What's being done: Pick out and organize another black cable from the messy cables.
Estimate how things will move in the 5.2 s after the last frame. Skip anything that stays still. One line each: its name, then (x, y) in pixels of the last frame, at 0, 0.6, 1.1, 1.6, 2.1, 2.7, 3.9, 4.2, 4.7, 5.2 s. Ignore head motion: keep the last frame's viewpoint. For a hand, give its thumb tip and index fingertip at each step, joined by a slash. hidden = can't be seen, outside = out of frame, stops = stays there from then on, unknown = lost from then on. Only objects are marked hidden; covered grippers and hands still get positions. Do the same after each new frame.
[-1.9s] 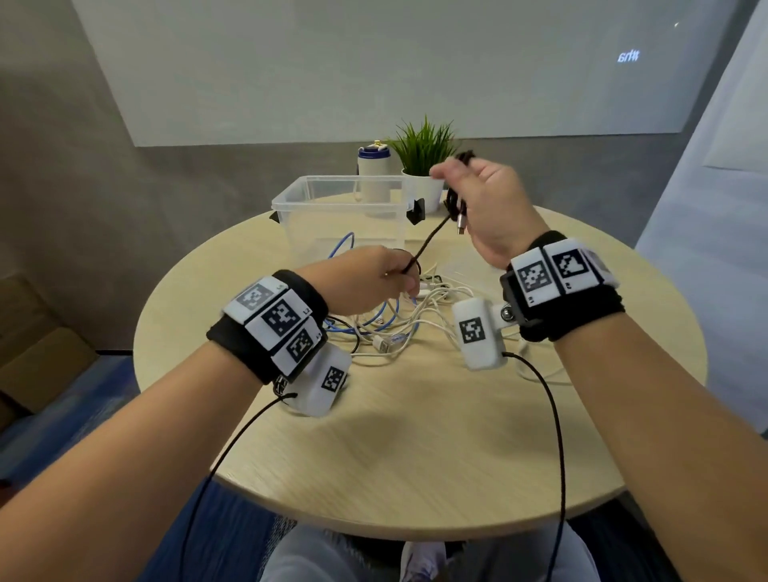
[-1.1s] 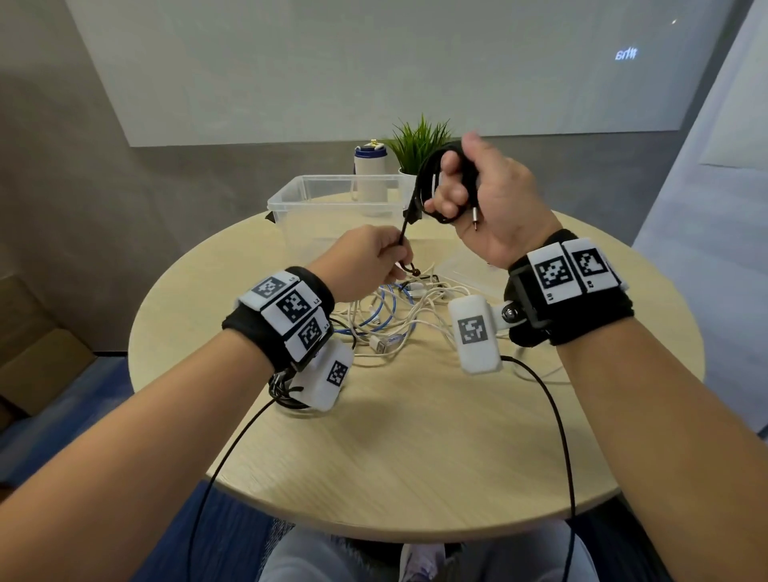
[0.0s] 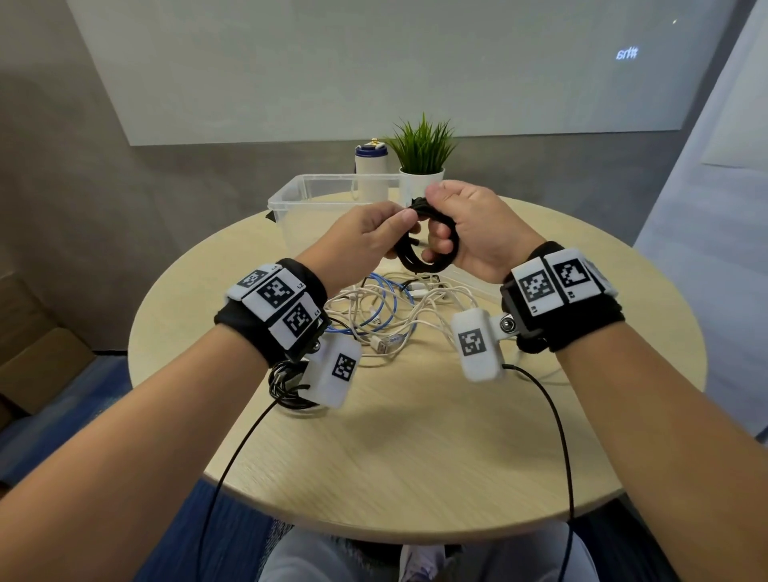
black USB cable: (425, 238) (413, 239) (407, 224) (400, 224) (405, 215) (399, 229) (403, 223) (400, 226) (406, 225) (405, 235)
left hand: (419, 209)/(421, 231) (393, 202)/(408, 226) (389, 226)/(398, 224) (384, 206)/(392, 203) (397, 207)/(395, 205) (408, 236)/(402, 237) (400, 242)/(402, 233) (396, 239)/(386, 236) (382, 231)/(375, 233) (368, 210)/(366, 213)
right hand: (425, 185)/(416, 207) (417, 214)/(406, 227) (414, 205)/(404, 213) (407, 209)/(395, 215) (414, 203)/(403, 204) (403, 205)/(395, 200) (413, 217)/(409, 198) (414, 219)/(405, 206) (419, 221)/(409, 211) (419, 232)/(402, 215)

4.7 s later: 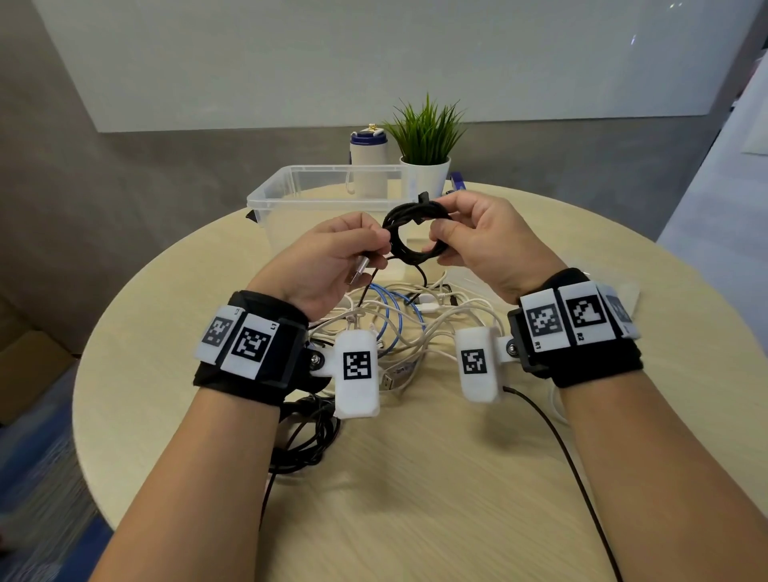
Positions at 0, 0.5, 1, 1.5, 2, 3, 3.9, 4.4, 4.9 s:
black USB cable: (416, 232) (414, 243) (424, 230) (419, 226) (418, 224) (422, 214) (404, 225) stops
left hand: (387, 239)/(379, 243) (368, 212)/(366, 217) (375, 221)/(379, 220) (382, 219)/(387, 218) (405, 247)/(394, 215) (395, 219)/(398, 207) (390, 229)/(384, 224) (407, 244)/(394, 217) (401, 235)/(393, 218)
right hand: (432, 225)/(420, 214) (431, 239)/(409, 218) (441, 219)/(421, 213) (433, 225)/(429, 199) (436, 226)/(435, 220) (418, 251)/(420, 242) (424, 241)/(421, 238) (420, 235)/(419, 236) (420, 226)/(420, 232)

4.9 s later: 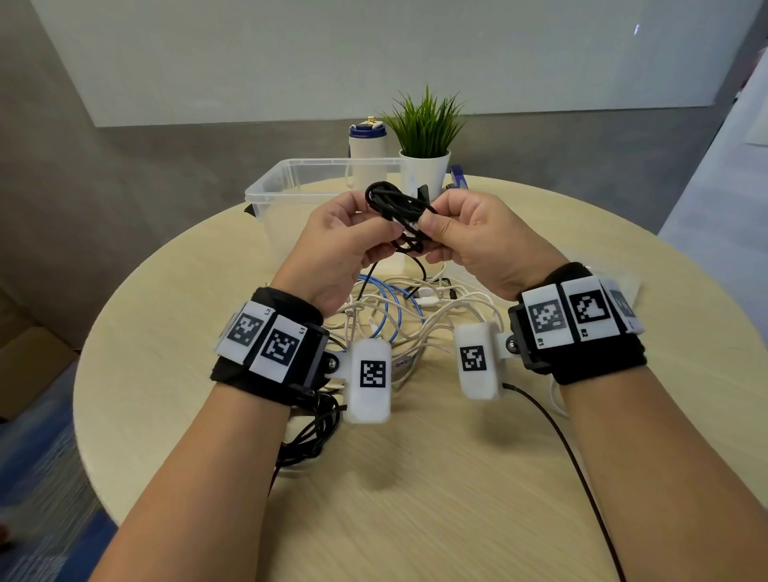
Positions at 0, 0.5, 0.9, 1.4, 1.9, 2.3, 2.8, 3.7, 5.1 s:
black USB cable: (400, 214) (396, 213) (396, 213) (399, 213) (394, 220) (386, 238) (407, 264) (390, 250) (404, 252)
left hand: (398, 229)/(390, 211) (397, 219)/(396, 206) (403, 224)/(389, 208) (389, 200)/(395, 233) (385, 237)/(390, 218) (368, 188)/(387, 218) (411, 224)/(407, 245) (382, 202)/(395, 238) (398, 225)/(397, 230)
right hand: (417, 219)/(417, 225) (405, 244)/(407, 234) (419, 224)/(410, 222) (414, 231)/(411, 221) (413, 230)/(412, 225) (421, 248)/(410, 233) (452, 212)/(431, 207) (407, 254)/(413, 221) (418, 240)/(409, 220)

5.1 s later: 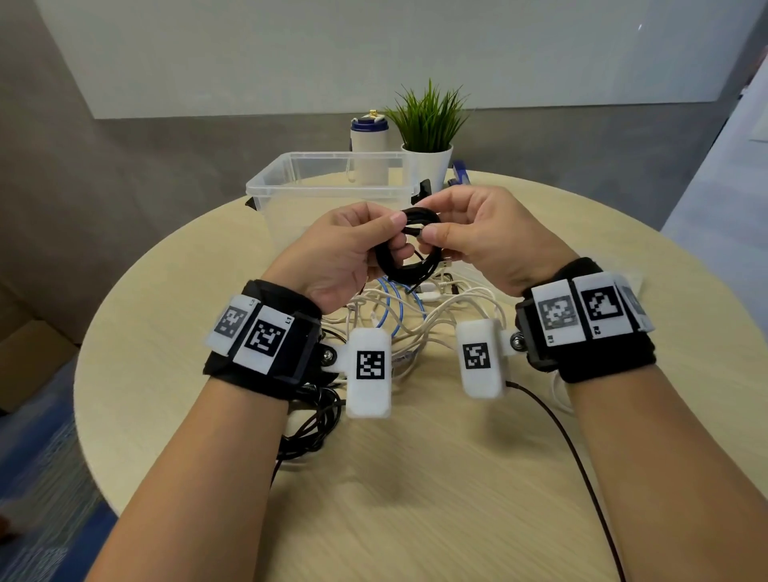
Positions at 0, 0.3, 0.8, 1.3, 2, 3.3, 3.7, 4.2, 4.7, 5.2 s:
black USB cable: (407, 246) (415, 250) (420, 249) (426, 254) (434, 257) (426, 247) (423, 251) (433, 234) (425, 241) (417, 251)
left hand: (401, 218)/(400, 224) (402, 228)/(405, 219) (407, 239)/(412, 219) (402, 240)/(415, 228) (412, 254)/(415, 241) (400, 205)/(416, 212) (402, 217)/(392, 217) (403, 220)/(404, 218) (397, 215)/(410, 208) (406, 217)/(400, 221)
right hand: (420, 234)/(412, 214) (419, 229)/(421, 204) (421, 244)/(427, 207) (426, 237)/(420, 216) (428, 212)/(425, 229) (428, 221)/(401, 195) (426, 225)/(406, 211) (433, 213)/(432, 193) (428, 228)/(418, 214) (417, 238)/(413, 220)

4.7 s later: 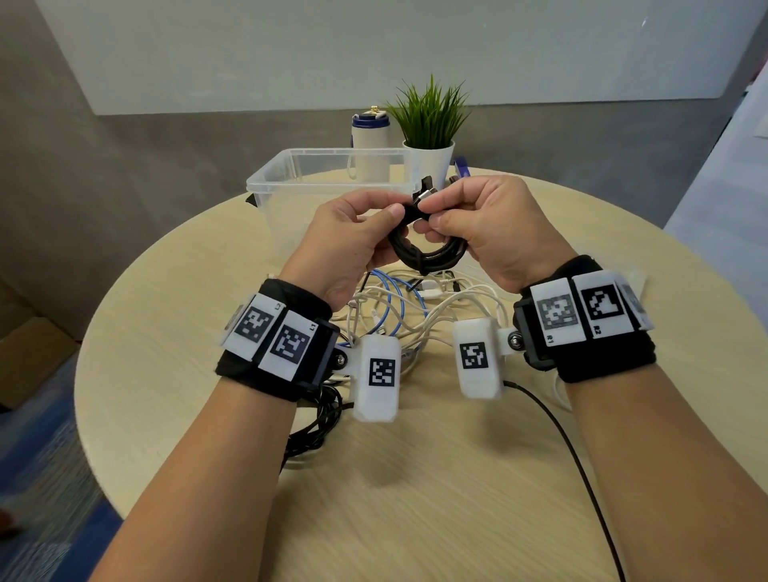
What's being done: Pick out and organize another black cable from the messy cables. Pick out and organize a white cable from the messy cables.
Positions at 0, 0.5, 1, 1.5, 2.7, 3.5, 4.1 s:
black USB cable: (427, 238) (419, 248) (413, 252) (417, 250) (371, 423) (368, 432) (368, 432)
white USB cable: (438, 305) (438, 305) (438, 305) (438, 305) (434, 318) (490, 195) (466, 233)
left hand: (399, 211)/(413, 205) (408, 213)/(402, 217) (406, 219)/(400, 218) (407, 244)/(401, 224) (360, 428)/(352, 397) (418, 251)/(384, 239) (397, 161)/(409, 183)
right hand: (430, 225)/(420, 210) (419, 235)/(415, 216) (422, 247)/(405, 225) (423, 241)/(421, 222) (420, 250)/(409, 271) (483, 76)/(474, 82) (451, 181)/(449, 197)

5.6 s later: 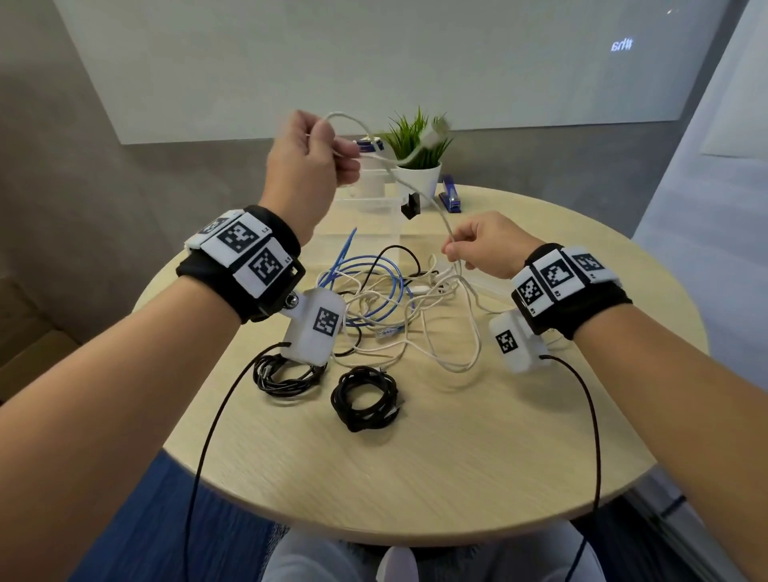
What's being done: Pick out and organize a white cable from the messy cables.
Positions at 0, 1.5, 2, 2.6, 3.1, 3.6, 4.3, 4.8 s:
white USB cable: (446, 228) (425, 238) (438, 231) (434, 229) (441, 234) (426, 213) (435, 209) (437, 217)
left hand: (320, 129)/(331, 136) (363, 154)/(367, 162) (339, 138)/(347, 145) (398, 212)/(386, 188) (402, 202)/(404, 211) (339, 125)/(342, 132) (345, 189)/(353, 201) (427, 253)/(443, 232)
right hand: (447, 248)/(445, 257) (423, 262)/(423, 249) (444, 253)/(445, 263) (427, 189)/(421, 176) (425, 208)/(419, 209) (450, 247)/(450, 257) (455, 197)/(446, 201) (449, 165)/(436, 170)

